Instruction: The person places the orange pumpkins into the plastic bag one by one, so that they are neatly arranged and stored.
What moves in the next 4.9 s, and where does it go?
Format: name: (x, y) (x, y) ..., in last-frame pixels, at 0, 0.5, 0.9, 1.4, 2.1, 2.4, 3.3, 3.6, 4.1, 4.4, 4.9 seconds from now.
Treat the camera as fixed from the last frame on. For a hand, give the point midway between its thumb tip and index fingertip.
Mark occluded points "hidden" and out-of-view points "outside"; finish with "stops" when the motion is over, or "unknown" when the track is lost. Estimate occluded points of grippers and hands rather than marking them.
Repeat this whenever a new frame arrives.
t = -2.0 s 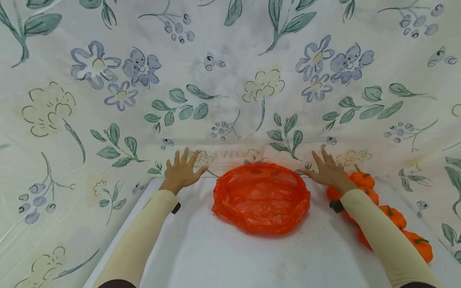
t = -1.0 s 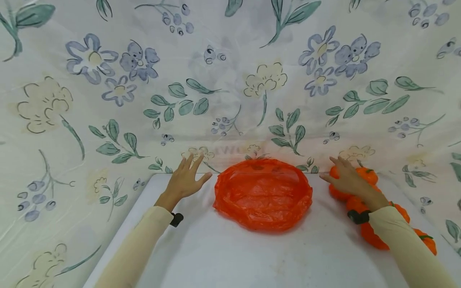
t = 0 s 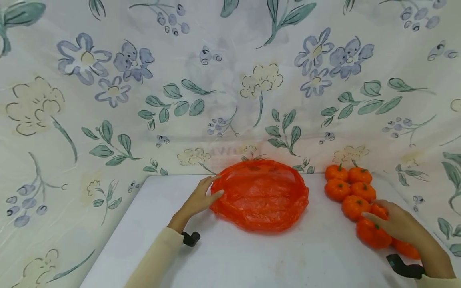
small orange pumpkin: (372, 233) (372, 233) (370, 232) (357, 220) (338, 203) (324, 197) (291, 178) (280, 175) (270, 172) (261, 177) (250, 180)
right hand: (355, 206) (353, 222) (354, 230) unknown

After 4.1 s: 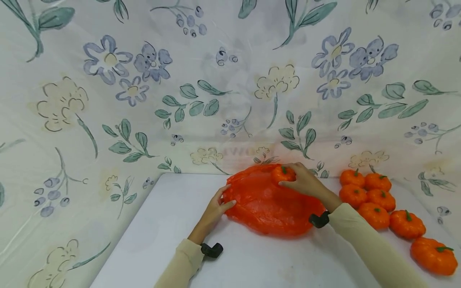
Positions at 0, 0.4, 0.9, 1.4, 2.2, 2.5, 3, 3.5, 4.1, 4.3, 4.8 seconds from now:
small orange pumpkin: (283, 174) (274, 179) (263, 182) (258, 180) stops
right hand: (268, 175) (259, 178) (247, 180) (243, 179) (242, 179) (242, 179) (241, 178) (243, 179) (248, 178) (252, 178) (279, 182)

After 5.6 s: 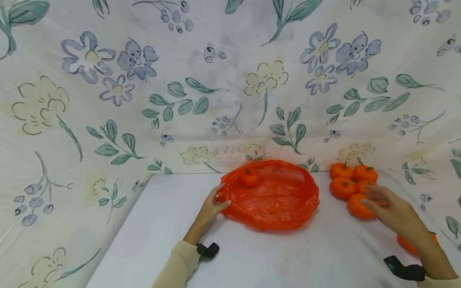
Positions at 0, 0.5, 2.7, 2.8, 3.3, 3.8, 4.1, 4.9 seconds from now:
small orange pumpkin: (409, 244) (409, 244) (419, 234) (417, 231) (384, 208) (349, 189) (335, 183) (294, 172)
right hand: (347, 193) (393, 207) (405, 223) (404, 221) (370, 199) (335, 185) (319, 180) (278, 169)

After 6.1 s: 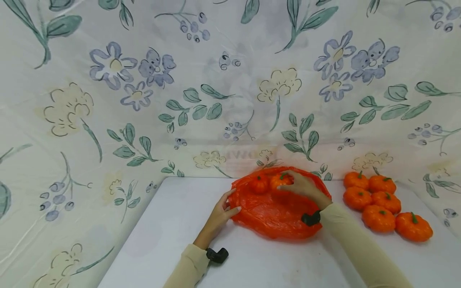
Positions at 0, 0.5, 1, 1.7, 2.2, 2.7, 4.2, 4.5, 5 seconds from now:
right hand: (267, 180) (267, 178) (267, 178) (267, 178) (271, 178) (276, 182) (400, 196) (410, 205) (400, 219)

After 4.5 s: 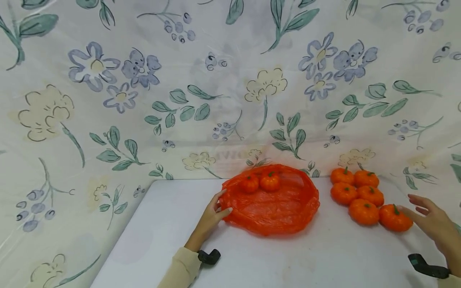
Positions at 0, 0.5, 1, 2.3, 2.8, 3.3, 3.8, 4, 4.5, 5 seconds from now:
small orange pumpkin: (395, 218) (395, 218) (395, 218) (404, 209) (358, 189) (311, 184) (284, 180) (278, 179) (259, 181) (247, 189)
right hand: (391, 198) (383, 212) (383, 213) (393, 204) (346, 187) (299, 182) (273, 179) (265, 177) (247, 179) (233, 187)

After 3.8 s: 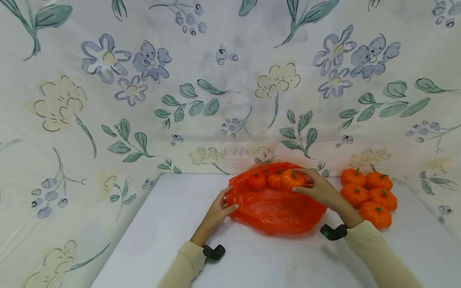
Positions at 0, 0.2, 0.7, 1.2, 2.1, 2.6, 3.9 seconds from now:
small orange pumpkin: (292, 179) (287, 178) (267, 179) (254, 186) (245, 192) stops
right hand: (281, 178) (274, 176) (254, 177) (240, 184) (232, 190) (233, 190) (243, 180)

